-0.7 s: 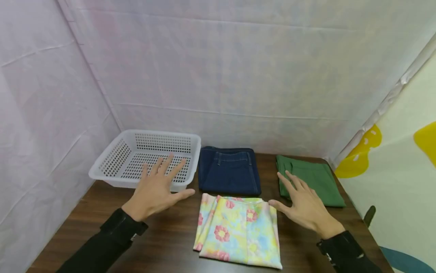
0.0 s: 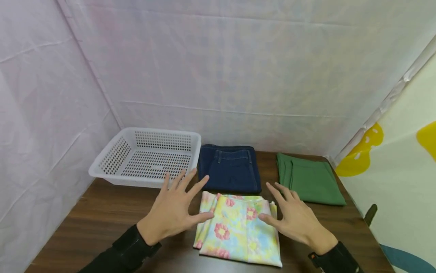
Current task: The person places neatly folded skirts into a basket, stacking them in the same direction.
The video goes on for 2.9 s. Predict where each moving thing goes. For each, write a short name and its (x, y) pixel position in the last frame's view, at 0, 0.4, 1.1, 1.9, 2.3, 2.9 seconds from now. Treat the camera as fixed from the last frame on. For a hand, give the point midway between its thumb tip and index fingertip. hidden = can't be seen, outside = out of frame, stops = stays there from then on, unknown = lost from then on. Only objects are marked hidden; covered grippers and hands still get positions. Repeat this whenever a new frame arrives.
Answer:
pastel floral skirt: (238, 228) (238, 228) (238, 228) (239, 228) (238, 229) (235, 217)
left hand: (207, 195) (219, 209) (216, 213) (220, 212) (221, 210) (218, 195)
right hand: (262, 199) (258, 207) (256, 211) (252, 211) (253, 211) (252, 198)

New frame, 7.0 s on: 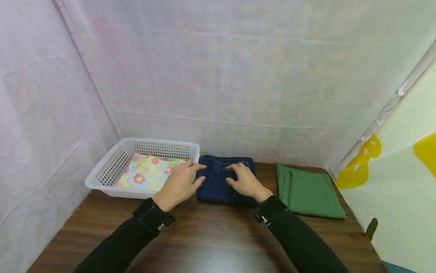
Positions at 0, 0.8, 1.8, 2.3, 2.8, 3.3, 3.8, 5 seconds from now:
dark blue denim skirt: (224, 180) (226, 180) (228, 203) (228, 214) (228, 216) (228, 216) (229, 216) (228, 221)
left hand: (204, 172) (220, 194) (219, 220) (217, 232) (215, 233) (204, 216) (204, 208) (212, 207)
right hand: (224, 173) (236, 187) (239, 214) (239, 225) (243, 227) (254, 208) (254, 206) (247, 204)

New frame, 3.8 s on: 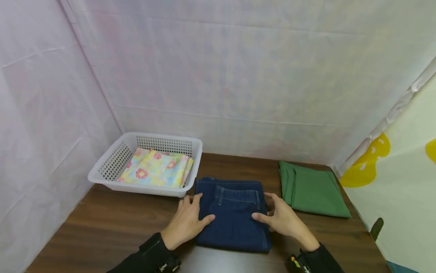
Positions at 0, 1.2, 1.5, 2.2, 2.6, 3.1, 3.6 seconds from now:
dark blue denim skirt: (231, 213) (230, 218) (231, 218) (234, 215) (238, 204) (225, 184) (199, 168)
left hand: (206, 205) (214, 204) (215, 204) (218, 200) (220, 189) (207, 170) (181, 154)
right hand: (257, 203) (250, 201) (250, 201) (253, 197) (258, 188) (244, 171) (219, 157)

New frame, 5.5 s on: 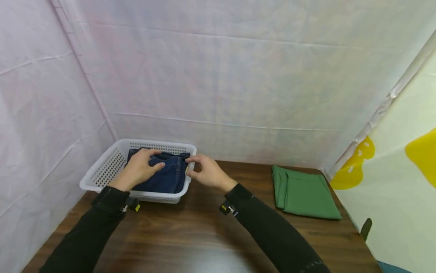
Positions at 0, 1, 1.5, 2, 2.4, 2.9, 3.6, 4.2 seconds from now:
green skirt: (305, 193) (305, 193) (305, 193) (305, 192) (300, 193) (275, 200) (261, 203) (242, 208)
left hand: (162, 158) (201, 175) (216, 183) (231, 192) (239, 198) (246, 209) (235, 214) (214, 219)
right hand: (186, 166) (226, 176) (256, 180) (271, 189) (267, 191) (251, 196) (245, 196) (256, 200)

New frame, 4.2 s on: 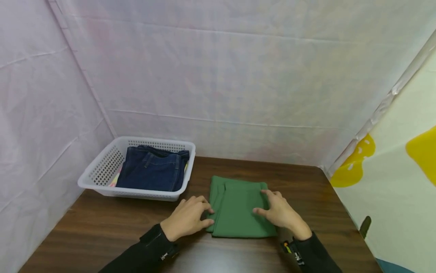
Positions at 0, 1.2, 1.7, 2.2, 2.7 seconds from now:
green skirt: (240, 207) (229, 212) (229, 213) (231, 208) (228, 191)
left hand: (213, 217) (213, 206) (215, 207) (215, 202) (211, 184)
right hand: (255, 198) (243, 204) (241, 210) (243, 203) (242, 186)

